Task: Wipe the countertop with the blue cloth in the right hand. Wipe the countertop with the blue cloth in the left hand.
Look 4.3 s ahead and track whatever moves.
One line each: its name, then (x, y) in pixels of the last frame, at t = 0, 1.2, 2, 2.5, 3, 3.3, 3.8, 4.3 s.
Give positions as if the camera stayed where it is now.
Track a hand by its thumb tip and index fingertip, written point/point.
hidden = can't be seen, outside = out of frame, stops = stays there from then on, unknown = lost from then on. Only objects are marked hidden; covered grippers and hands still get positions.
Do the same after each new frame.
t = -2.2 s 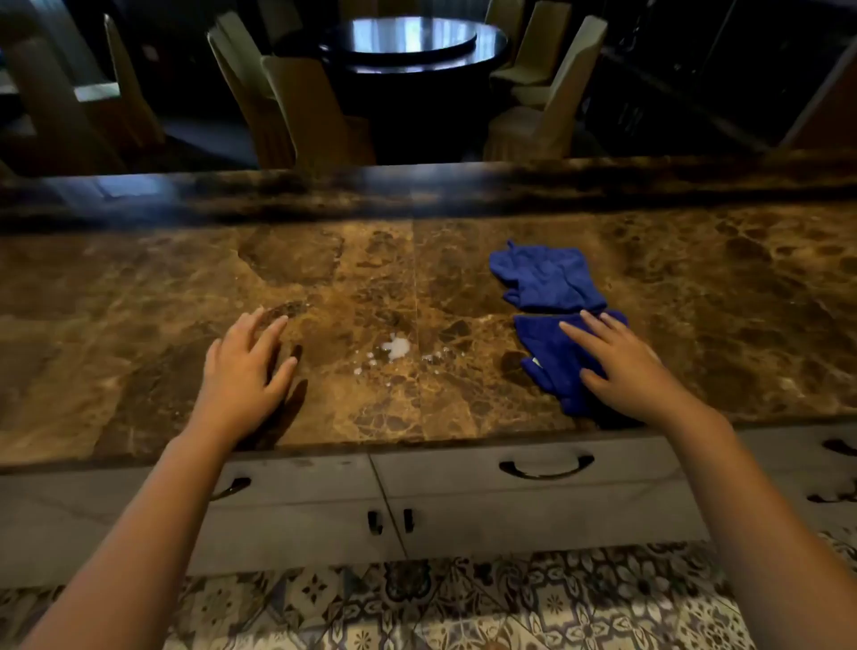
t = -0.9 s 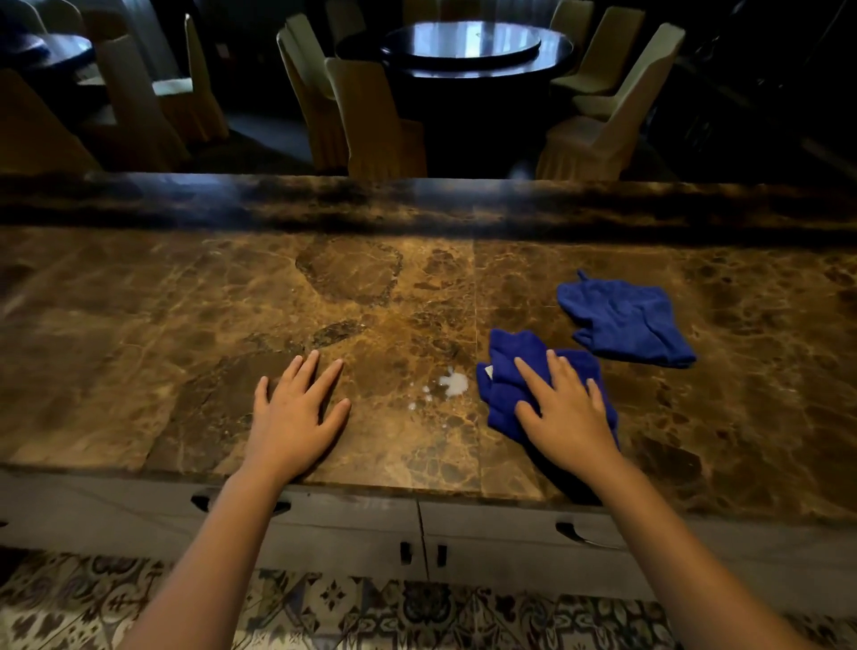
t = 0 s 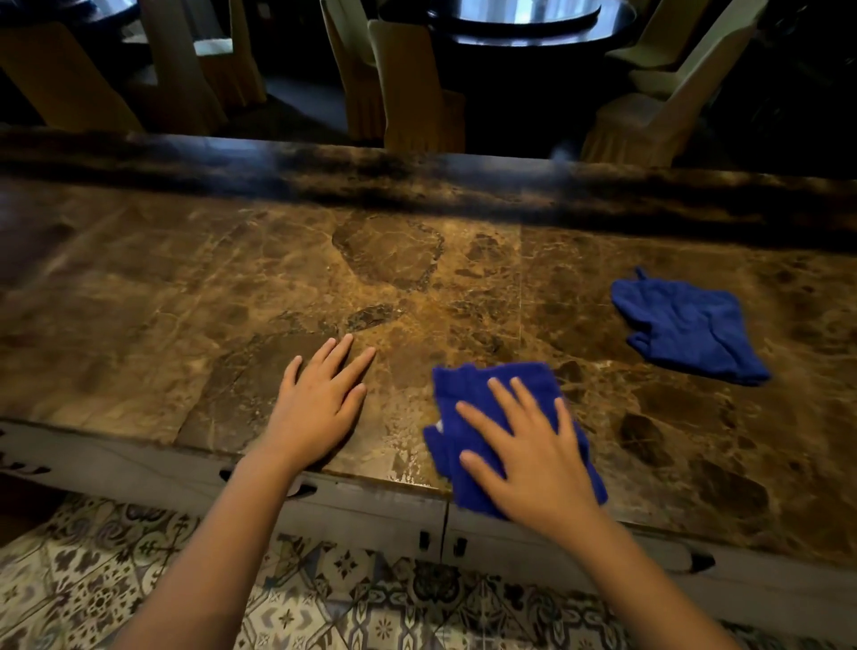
dark blue cloth: (509, 436) (626, 405) (678, 447) (718, 466) stops
lighter blue cloth with loop: (690, 328) (690, 328) (690, 328) (690, 328) (690, 328) (690, 328) (690, 330) (675, 340)
left hand: (364, 382)/(370, 344) (340, 369)/(341, 341) (350, 380)/(345, 345) (349, 380)/(346, 345) (361, 366)/(349, 335) (588, 294)/(581, 263) (697, 349)/(707, 309) (678, 349)/(684, 320)
right hand: (461, 450)/(462, 396) (641, 412)/(619, 378) (676, 484)/(651, 420) (660, 464)/(674, 399) (671, 447)/(691, 393) (694, 453)/(687, 399) (663, 461)/(672, 425) (665, 457)/(674, 426)

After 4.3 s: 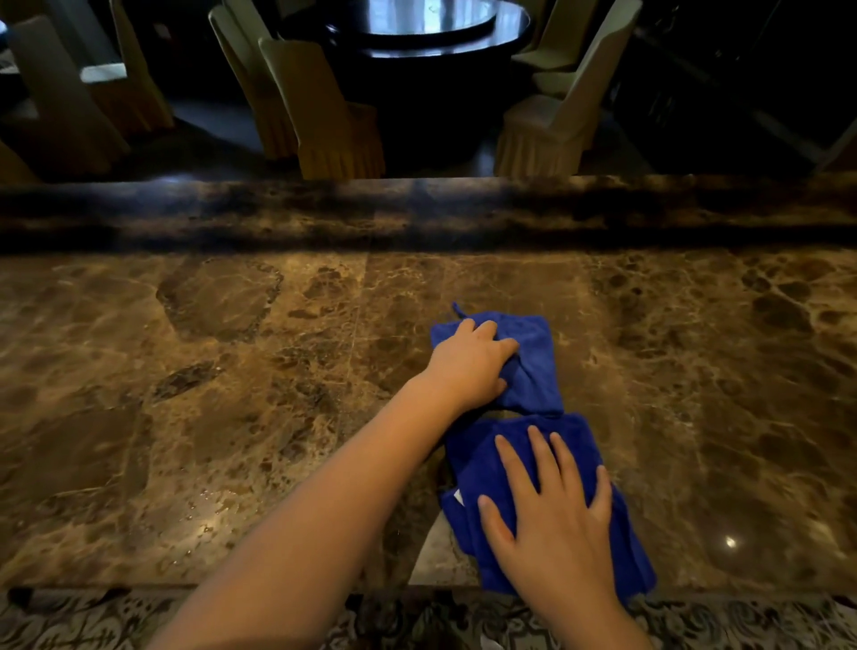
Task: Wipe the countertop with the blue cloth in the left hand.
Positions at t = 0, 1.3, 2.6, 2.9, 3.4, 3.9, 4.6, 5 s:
lighter blue cloth with loop: (502, 365) (392, 388) (367, 511) (228, 499) (166, 484) (87, 478) (245, 493) (353, 492)
left hand: (504, 374)/(513, 341) (448, 398)/(440, 343) (418, 521)/(425, 465) (282, 490)/(287, 434) (222, 469)/(226, 416) (152, 450)/(122, 409) (248, 537)/(279, 451) (346, 551)/(363, 510)
right hand: (479, 499)/(502, 457) (474, 487)/(500, 431) (475, 480)/(490, 423) (473, 480)/(490, 422) (451, 476)/(463, 424) (450, 476)/(460, 425) (465, 481)/(465, 431) (463, 488)/(467, 435)

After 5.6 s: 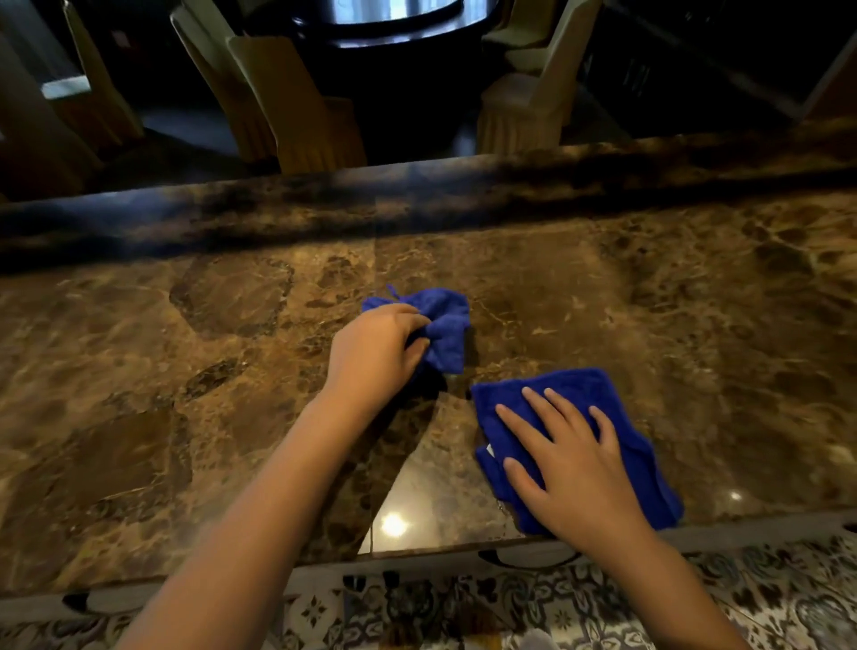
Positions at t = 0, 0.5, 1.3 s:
lighter blue cloth with loop: (422, 328) (502, 313) (501, 305)
left hand: (424, 338)/(428, 321) (518, 318)/(508, 305) (525, 339)/(522, 289)

